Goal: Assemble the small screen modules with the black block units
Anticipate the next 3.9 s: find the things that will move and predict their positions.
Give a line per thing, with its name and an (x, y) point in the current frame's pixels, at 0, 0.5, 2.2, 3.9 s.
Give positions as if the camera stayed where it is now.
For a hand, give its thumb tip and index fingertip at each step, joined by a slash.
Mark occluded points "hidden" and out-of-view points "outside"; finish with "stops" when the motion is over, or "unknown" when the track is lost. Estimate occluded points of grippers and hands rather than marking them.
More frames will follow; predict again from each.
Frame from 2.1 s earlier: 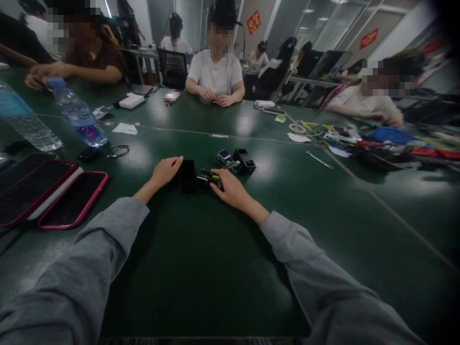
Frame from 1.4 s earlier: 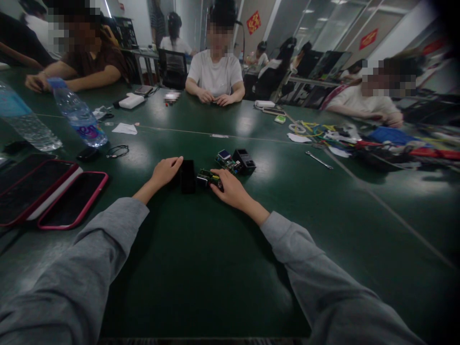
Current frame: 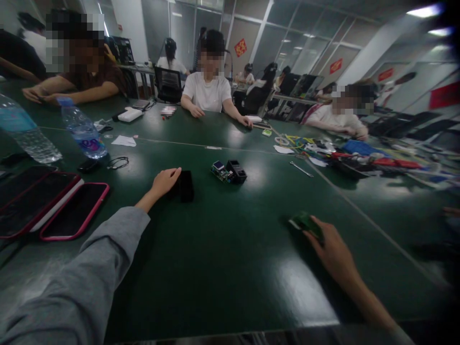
green circuit board screen module: (305, 225) (397, 256) (397, 256) (301, 225)
black block housing with openings: (236, 172) (236, 172) (401, 238) (314, 219)
right hand: (291, 233)/(294, 212) (342, 219)/(367, 201) (391, 242)/(407, 234) (309, 231)/(325, 212)

